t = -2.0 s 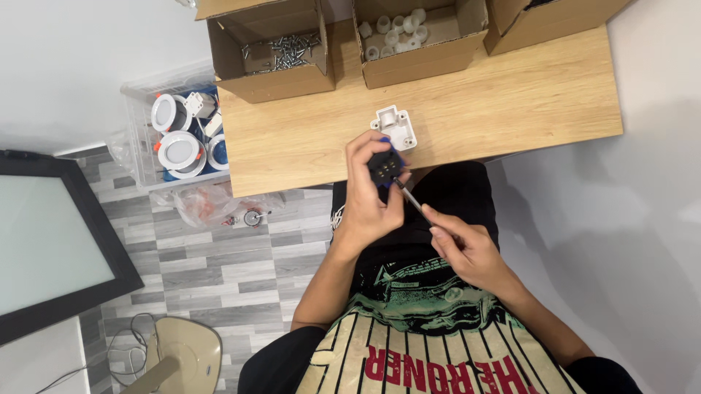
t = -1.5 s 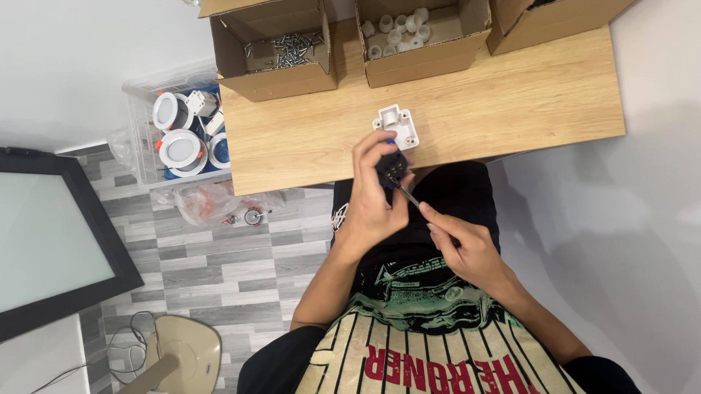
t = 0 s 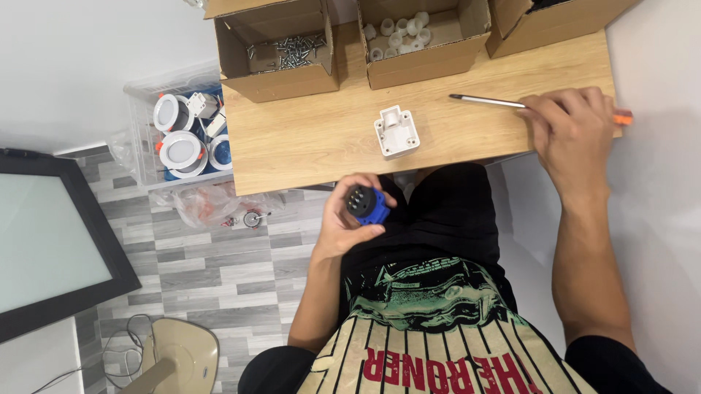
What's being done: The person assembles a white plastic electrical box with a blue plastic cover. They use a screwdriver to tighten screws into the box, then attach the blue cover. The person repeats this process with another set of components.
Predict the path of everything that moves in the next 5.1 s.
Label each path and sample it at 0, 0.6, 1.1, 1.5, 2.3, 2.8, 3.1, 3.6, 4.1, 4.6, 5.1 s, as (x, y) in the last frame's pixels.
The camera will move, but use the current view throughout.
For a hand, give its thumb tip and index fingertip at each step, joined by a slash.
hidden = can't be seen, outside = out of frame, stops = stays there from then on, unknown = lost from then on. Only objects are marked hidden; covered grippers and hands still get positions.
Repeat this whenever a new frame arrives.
orange-handled screwdriver: (539, 107) (516, 97) stops
blue flip-lid socket cover: (367, 205) (403, 211) (416, 207) (416, 207) (424, 206) (415, 216) (413, 217) (412, 210) (414, 207) (419, 201) (426, 194)
left hand: (383, 231)/(371, 187) (384, 185)/(425, 197) (391, 186)/(430, 191) (383, 180)/(422, 196) (393, 188)/(442, 206) (387, 185)/(427, 201) (385, 179)/(429, 203) (411, 215)/(419, 183) (439, 227)/(417, 181) (413, 216)/(408, 175) (421, 222)/(409, 167)
right hand: (520, 104)/(523, 104) (500, 101)/(501, 91) (407, 221)/(409, 188) (415, 225)/(415, 187) (453, 165)/(435, 174) (413, 238)/(413, 203) (407, 232)/(408, 208) (424, 232)/(426, 188) (436, 212)/(431, 189) (442, 216)/(438, 203) (437, 211)/(438, 189)

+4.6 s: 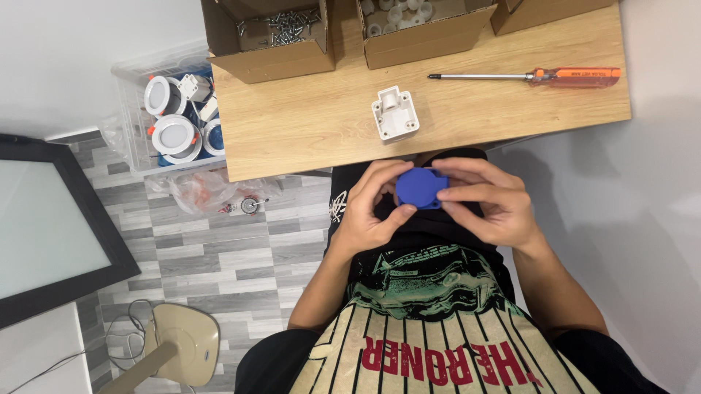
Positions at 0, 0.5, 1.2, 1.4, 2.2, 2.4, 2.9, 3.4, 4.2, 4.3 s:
open white plastic electrical box: (395, 115) (395, 115) (395, 115) (395, 115) (406, 145) (415, 158) (414, 159) (420, 145) (410, 115) (412, 120)
right hand: (443, 204)/(439, 191) (438, 199)/(440, 176) (413, 142)/(415, 101) (393, 138)/(400, 89) (394, 167)/(399, 115) (403, 187)/(409, 122) (419, 188)/(434, 122) (422, 169)/(430, 128) (403, 154)/(431, 85) (404, 155)/(432, 88)

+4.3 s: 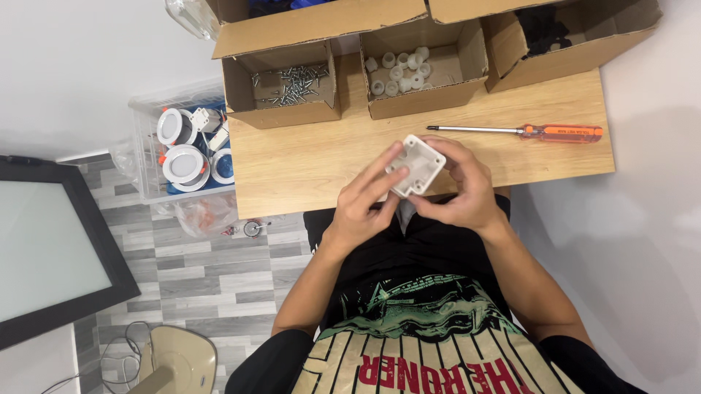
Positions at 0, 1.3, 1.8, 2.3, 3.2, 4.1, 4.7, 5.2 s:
assembled white box with blue cover: hidden hidden hidden hidden (189, 136) (189, 136) (232, 132) (231, 139)
left hand: (400, 183)/(411, 169) (402, 272)/(413, 271) (400, 266)/(423, 273) (409, 265)/(418, 252) (410, 246)/(417, 232) (271, 226)/(275, 223) (268, 132)/(240, 117) (259, 146)/(237, 121)

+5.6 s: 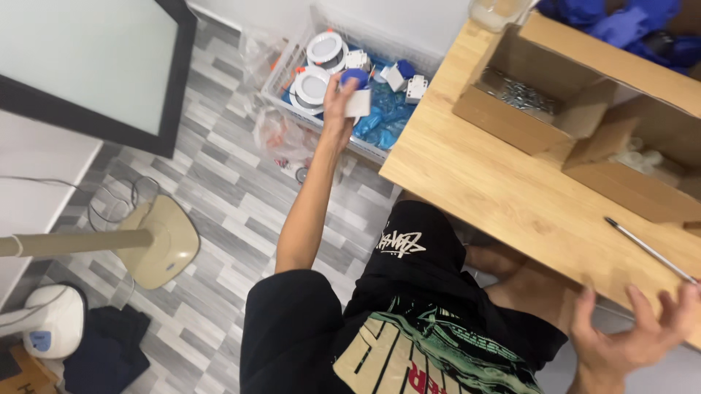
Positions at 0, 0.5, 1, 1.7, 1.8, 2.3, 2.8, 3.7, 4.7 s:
assembled white box with blue cover: (356, 94) (534, 262) (589, 340) (635, 328) (641, 330) (643, 321) (648, 318) (658, 323) (648, 314)
small white plastic gland cap: hidden hidden (543, 281) (547, 282) (549, 282) (560, 283) hidden hidden (555, 280)
left hand: (356, 80)/(356, 74) (515, 239)/(528, 201) (555, 319)/(571, 287) (564, 308)/(566, 287) (559, 305)/(577, 296) (569, 309)/(586, 296) (564, 301)/(576, 292) (557, 293)/(584, 307) (559, 310)/(571, 285)
right hand: (595, 285)/(630, 286) (576, 325)/(626, 319) (526, 301)/(567, 269) (529, 296)/(564, 267) (530, 296)/(566, 267) (530, 295)/(567, 267) stops

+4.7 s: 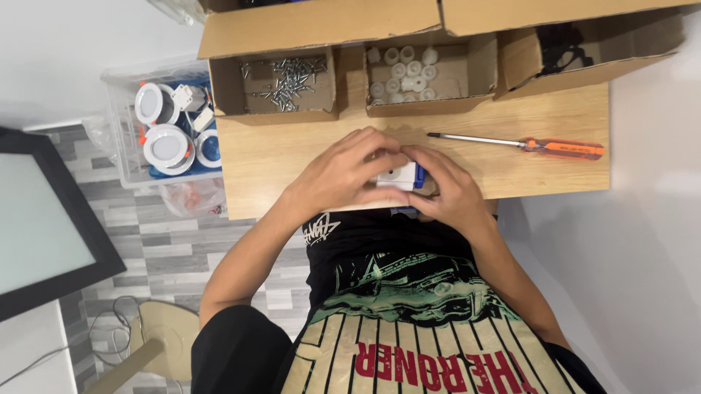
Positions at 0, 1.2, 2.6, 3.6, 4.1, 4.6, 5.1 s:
orange-handled screwdriver: (516, 143) (516, 143) (535, 155) (512, 184) (509, 187) stops
assembled white box with blue cover: (401, 175) (400, 174) (404, 171) (394, 159) stops
small white plastic gland cap: (391, 171) (404, 80) hidden hidden hidden hidden hidden
left hand: (406, 195)/(407, 167) (412, 87)/(401, 89) (421, 189)/(418, 159) (414, 176)/(404, 145) stops
right hand: (394, 188)/(407, 151) (393, 194)/(408, 150) (561, 168)/(587, 157) (563, 188)/(571, 177) (556, 180)/(552, 182) (548, 197)/(553, 177) (551, 180)/(544, 168)

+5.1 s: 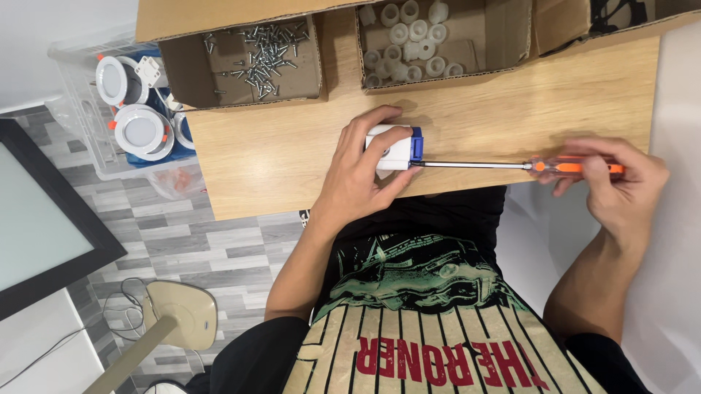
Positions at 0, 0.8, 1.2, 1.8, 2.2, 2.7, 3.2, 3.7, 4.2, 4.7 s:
right hand: (581, 158)/(572, 141) (569, 170)/(576, 155) (576, 157)/(568, 148) (579, 161)/(565, 155) (561, 184)/(581, 160) (560, 183)/(577, 165) (563, 178)/(575, 165) (572, 174)/(577, 166) (569, 173)/(569, 161) (577, 162)/(569, 155)

